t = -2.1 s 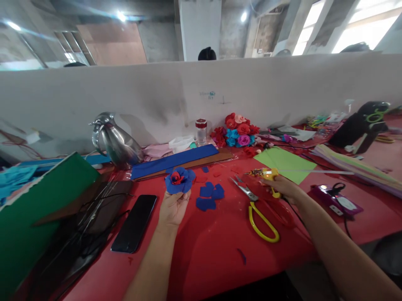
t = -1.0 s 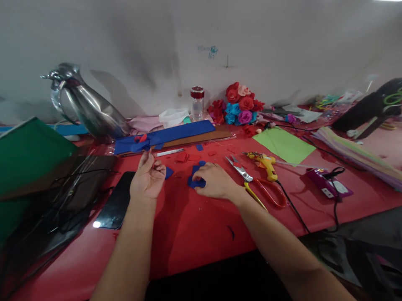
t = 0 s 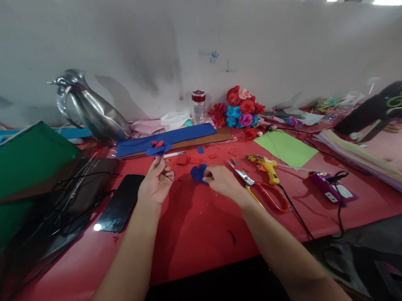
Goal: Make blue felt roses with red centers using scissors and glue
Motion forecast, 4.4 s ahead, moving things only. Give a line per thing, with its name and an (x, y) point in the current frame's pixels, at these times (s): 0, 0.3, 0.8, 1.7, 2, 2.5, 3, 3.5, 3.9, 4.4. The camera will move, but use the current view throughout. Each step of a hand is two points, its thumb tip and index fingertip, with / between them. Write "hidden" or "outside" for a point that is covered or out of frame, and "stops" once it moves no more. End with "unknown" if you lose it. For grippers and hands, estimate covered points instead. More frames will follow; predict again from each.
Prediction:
blue felt rose with red center: (159, 148) (164, 150) (179, 156) (189, 161) (191, 162) (192, 160) (188, 161) (188, 170) (190, 165) (190, 158)
blue felt petal: (199, 173) (200, 169) (198, 163) (192, 163) (193, 165) (194, 163) (190, 165) hidden hidden hidden
left hand: (166, 159)/(159, 158) (171, 161)/(164, 160) (182, 167)/(178, 164) (190, 171)/(187, 167) (193, 172)/(188, 168) (193, 171)/(188, 169) (191, 174)/(184, 172) (194, 177)/(188, 171) (192, 175)/(187, 174) (193, 169)/(188, 169)
right hand: (206, 179)/(205, 181) (207, 168)/(208, 166) (203, 165)/(201, 164) (200, 170)/(193, 171) (198, 169)/(198, 170) (199, 167)/(203, 167) (191, 173)/(203, 172) (196, 174)/(205, 174) (191, 174)/(192, 177) (195, 165)/(197, 165)

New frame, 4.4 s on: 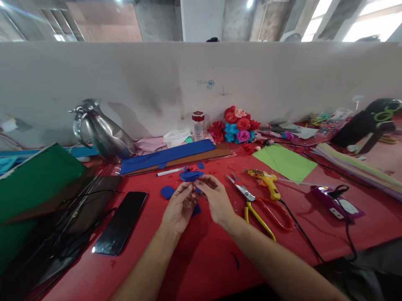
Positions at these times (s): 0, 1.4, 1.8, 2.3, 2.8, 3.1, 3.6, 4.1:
blue felt rose with red center: (191, 175) (189, 182) (186, 184) (186, 182) (187, 182) (186, 176) (192, 175) (196, 176)
left hand: (194, 186)/(189, 186) (197, 191)/(189, 186) (193, 187)/(187, 178) (194, 190)/(186, 177) (194, 189)/(187, 182) (191, 186)/(185, 184) (194, 186)/(189, 184) (197, 187)/(193, 186)
right hand: (196, 182)/(198, 182) (196, 190)/(192, 195) (199, 193)/(192, 195) (204, 182)/(200, 181) (203, 182)/(201, 181) (196, 185)/(198, 183) stops

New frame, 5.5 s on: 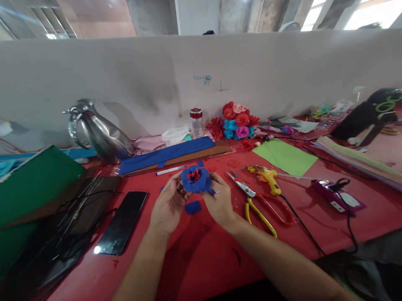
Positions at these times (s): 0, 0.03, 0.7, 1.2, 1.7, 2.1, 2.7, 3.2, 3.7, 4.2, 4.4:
blue felt rose with red center: (195, 179) (196, 178) (193, 180) (191, 193) (190, 179) (185, 180) (180, 175) (186, 176) (190, 178) stops
left hand: (174, 178)/(183, 174) (175, 178)/(183, 174) (174, 176)/(180, 182) (190, 197)/(185, 192) (195, 190)/(190, 186) (191, 186)/(187, 182) (185, 180)/(183, 183) (188, 182)/(188, 186) (192, 185)/(191, 187) (195, 183)/(191, 188) (195, 185)/(191, 189)
right hand: (199, 186)/(193, 189) (199, 185)/(193, 187) (197, 186)/(194, 191) (199, 192)/(194, 199) (196, 187)/(192, 191) (191, 190)/(188, 193) (191, 189)/(187, 191) (194, 186)/(191, 184) (196, 186)/(195, 185) stops

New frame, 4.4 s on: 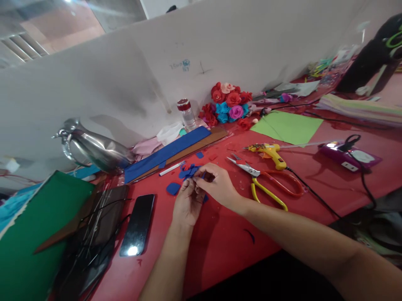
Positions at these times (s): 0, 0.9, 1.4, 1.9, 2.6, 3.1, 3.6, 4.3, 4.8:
right hand: (196, 180)/(195, 179) (196, 179)/(196, 180) (197, 179)/(195, 181) (198, 178)/(198, 178) (201, 178)/(196, 174) (204, 179)/(195, 177) (200, 178)/(192, 176) (198, 178)/(196, 175) (193, 182)/(196, 176)

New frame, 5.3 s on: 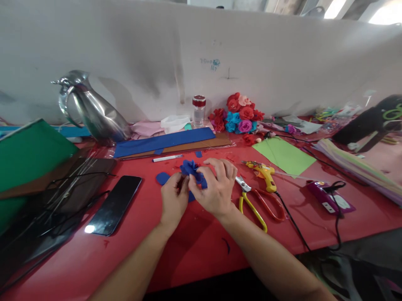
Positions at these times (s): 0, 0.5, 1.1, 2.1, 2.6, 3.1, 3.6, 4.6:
blue felt rose with red center: (191, 171) (189, 169) (191, 170) (192, 175) (189, 171) (189, 168) (179, 170) (187, 171)
left hand: (189, 178)/(189, 185) (190, 177)/(188, 184) (192, 177)/(190, 183) (194, 181)/(194, 176) (193, 180)/(190, 171) (192, 179)/(190, 174) (187, 175)/(185, 178) (192, 179)/(189, 173)
right hand: (193, 176)/(197, 173) (196, 180)/(194, 173) (196, 176)/(193, 174) (197, 187)/(190, 186) (205, 187)/(196, 182) (197, 178)/(193, 178) (209, 179)/(203, 173) (199, 176)/(198, 172)

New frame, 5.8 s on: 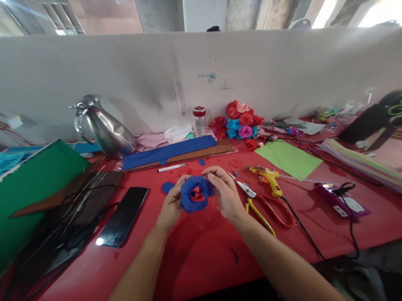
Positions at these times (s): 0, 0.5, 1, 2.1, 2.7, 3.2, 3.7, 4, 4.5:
blue felt rose with red center: (195, 194) (195, 199) hidden (187, 177) (178, 184) (175, 187) (190, 193) (192, 190) (193, 189)
right hand: (208, 175)/(203, 177) (205, 178)/(205, 177) (207, 177)/(207, 176) (201, 181)/(199, 181) (203, 182)/(200, 181) (202, 185)/(199, 184) (205, 185)/(202, 186) stops

